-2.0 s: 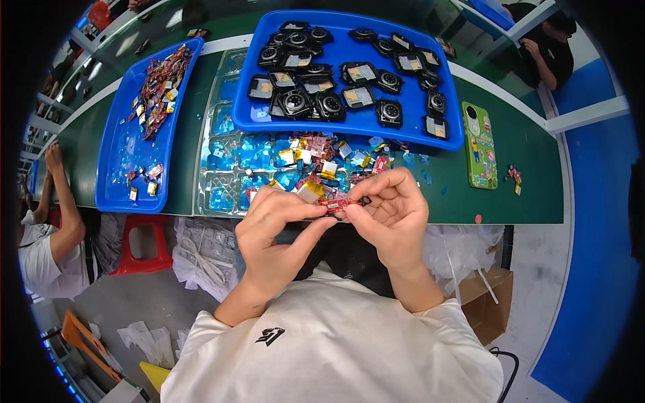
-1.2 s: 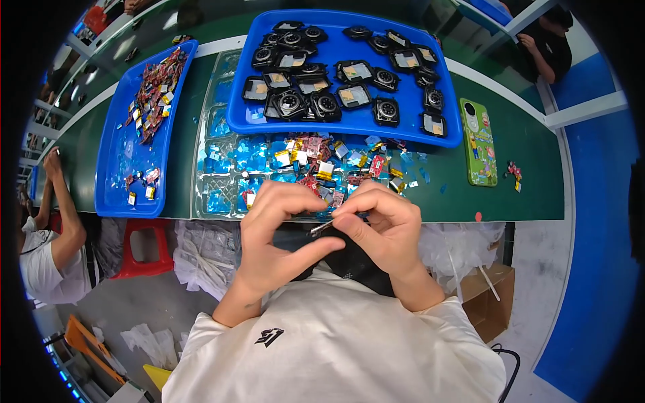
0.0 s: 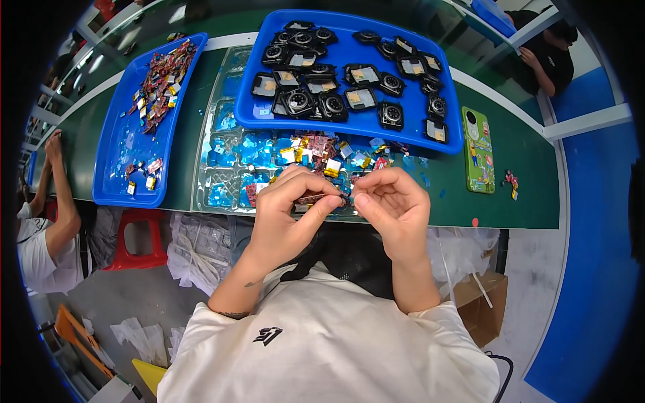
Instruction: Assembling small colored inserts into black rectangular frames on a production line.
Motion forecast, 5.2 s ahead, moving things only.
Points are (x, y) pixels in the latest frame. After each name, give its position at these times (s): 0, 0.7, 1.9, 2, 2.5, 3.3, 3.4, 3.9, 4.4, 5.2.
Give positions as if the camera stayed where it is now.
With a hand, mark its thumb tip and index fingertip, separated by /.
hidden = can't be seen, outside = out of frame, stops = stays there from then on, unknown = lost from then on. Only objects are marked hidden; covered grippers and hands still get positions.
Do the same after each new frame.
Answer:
red circuit board with battery: (314, 199) (295, 215) (298, 217) (298, 218) (315, 226) (340, 216) (342, 216) (341, 212) (338, 214) (355, 214)
black watch case: (391, 115) (391, 115) (332, 212) (332, 212) (337, 210) (357, 209) (358, 210) (351, 210) (343, 214) (363, 217)
left hand: (337, 196)/(331, 191) (323, 214)/(320, 206) (323, 216)/(324, 209) (323, 216)/(324, 209) (332, 223)/(330, 206) (330, 230)/(329, 223) (332, 231)/(331, 224) (332, 222)/(317, 206) (331, 222)/(324, 211) (344, 235)/(338, 201)
right hand: (358, 199)/(360, 180) (393, 138)/(396, 105) (337, 218)/(332, 191) (336, 218)/(331, 191) (350, 207)/(344, 191) (352, 209)/(359, 194) (354, 209)/(359, 193) (347, 213)/(354, 197) (353, 214)/(352, 197) (390, 225)/(372, 214)

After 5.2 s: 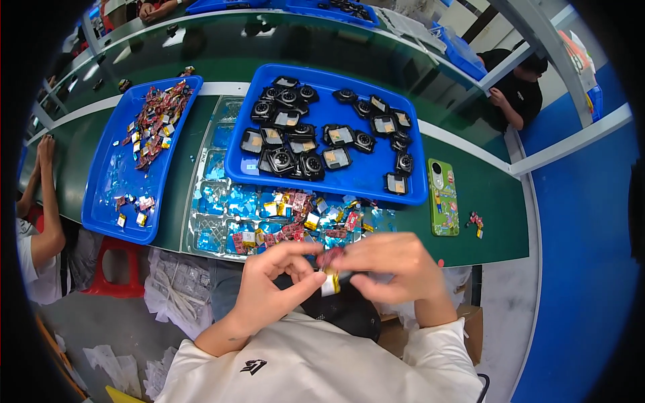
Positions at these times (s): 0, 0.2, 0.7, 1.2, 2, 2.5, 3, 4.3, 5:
red circuit board with battery: (331, 259) (405, 120) (427, 113) (427, 113) hidden hidden hidden hidden hidden
black watch case: (338, 262) (410, 120) (427, 113) (427, 113) hidden hidden hidden hidden hidden
red circuit board with battery: (353, 221) (353, 221) (353, 221) (342, 228) (318, 258) (317, 256) (322, 272) (298, 281) (295, 265)
black watch case: (396, 183) (396, 183) (396, 183) (396, 183) (396, 183) (396, 183) (396, 183) (396, 183) (366, 220)
left hand: (321, 277)/(316, 248) (306, 270)/(298, 228) (288, 256)/(291, 238) (305, 264)/(309, 252) (305, 256)/(290, 226) (306, 261)/(280, 233) (322, 277)/(318, 250) (311, 284)/(308, 282) (318, 263)/(314, 260)
right hand: (361, 267)/(346, 259) (429, 139)/(418, 122) (439, 112)/(443, 108) (349, 235)/(357, 226) (319, 276)/(329, 239) (328, 272)/(330, 241) (332, 269)/(335, 263) (347, 241)/(347, 236) (366, 212)/(370, 199)

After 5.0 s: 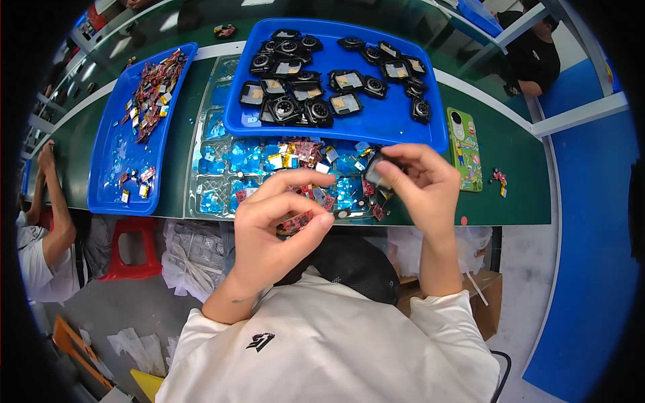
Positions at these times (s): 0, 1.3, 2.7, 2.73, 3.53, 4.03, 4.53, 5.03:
red circuit board with battery: (296, 222) (345, 208) (425, 50) (424, 50) outside stops
black watch case: (380, 170) (359, 206) (426, 51) (425, 51) outside stops
red circuit board with battery: hidden hidden (367, 185) (367, 185) (369, 181) (335, 224) (322, 225) (329, 235)
left hand: (327, 221)/(322, 216) (333, 222)/(334, 213) (322, 228)/(329, 216) (321, 227)/(328, 215) (321, 225)/(325, 222) (310, 224)/(316, 212) (313, 228)/(310, 223) (337, 232)/(330, 231)
right hand: (380, 163)/(383, 149) (351, 203)/(350, 189) (432, 48)/(433, 53) (432, 49)/(433, 54) (370, 189)/(383, 186) (343, 227)/(335, 225) (336, 228)/(334, 217) (368, 213)/(368, 209)

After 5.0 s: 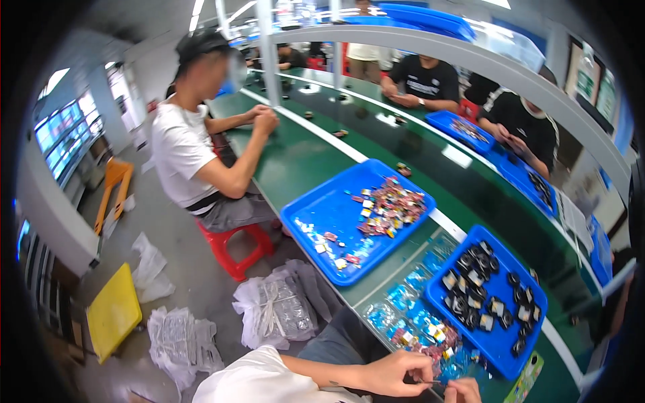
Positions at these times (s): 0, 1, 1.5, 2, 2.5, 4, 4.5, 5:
red circuit board with battery: (431, 383) (421, 384) (408, 379) (410, 385) (405, 365) (424, 373) (413, 380) (581, 314)
black watch case: (497, 308) (497, 308) (497, 308) (497, 308) (465, 352) (434, 372) (424, 376) (580, 316)
left hand: (427, 385)/(423, 382) (425, 388)/(425, 385) (418, 390)/(419, 387) (419, 394)/(421, 391) (425, 372)/(426, 369) (425, 372)/(426, 368) (421, 374)/(422, 369) (416, 365)/(430, 349)
right hand: (449, 386)/(451, 384) (438, 391)/(445, 385) (447, 378)/(452, 379) (495, 312)/(504, 294) (471, 351)/(477, 334) (436, 373)/(446, 374) (429, 382)/(436, 375) (579, 326)/(581, 319)

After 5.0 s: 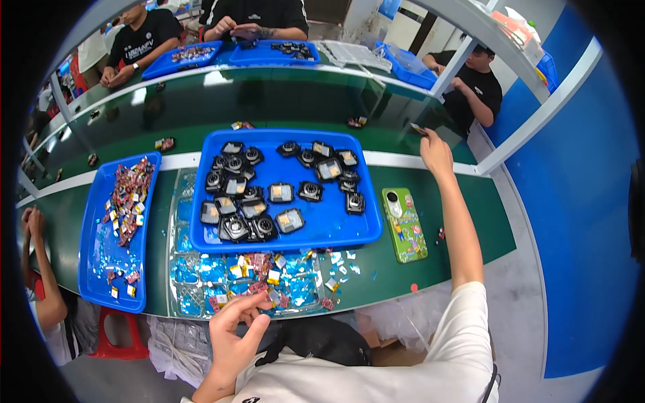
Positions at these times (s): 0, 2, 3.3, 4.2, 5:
red circuit board with battery: (418, 129) (355, 138) stops
black watch case: (419, 130) (355, 140) stops
red circuit board with battery: hidden hidden (276, 293) (297, 260) (296, 276)
red circuit board with battery: hidden hidden hidden (281, 278) (268, 290)
right hand: (427, 138)/(424, 131) (537, 373)/(552, 362) (284, 292)/(280, 281) (305, 264)/(311, 261) (299, 275)/(302, 271)

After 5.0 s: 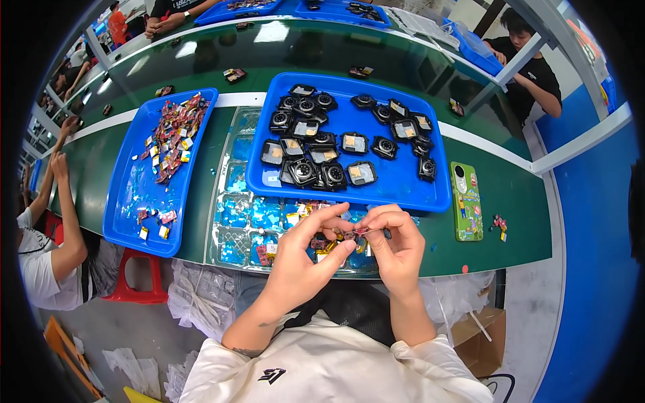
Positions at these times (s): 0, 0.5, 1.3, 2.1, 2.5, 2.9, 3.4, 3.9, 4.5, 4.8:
red circuit board with battery: (363, 231) (369, 223) (387, 211) (403, 209) (399, 214) (391, 215) (384, 219) (364, 240) (353, 272) (353, 273)
red circuit board with battery: (328, 242) (327, 241) (343, 229) (318, 228) (277, 115) hidden hidden hidden hidden hidden
left hand: (351, 245)/(344, 205) (356, 252)/(345, 207) (352, 240)/(348, 209) (303, 231)/(305, 220) (241, 103)/(239, 90) unknown
right hand: (366, 230)/(371, 225) (370, 228)/(374, 219) (388, 215)/(385, 209) (414, 215)/(418, 213) (405, 218)/(413, 214) (397, 217)/(403, 213) (391, 220)/(396, 215) (368, 245)/(376, 228) (361, 272)/(369, 262) (362, 269)/(363, 261)

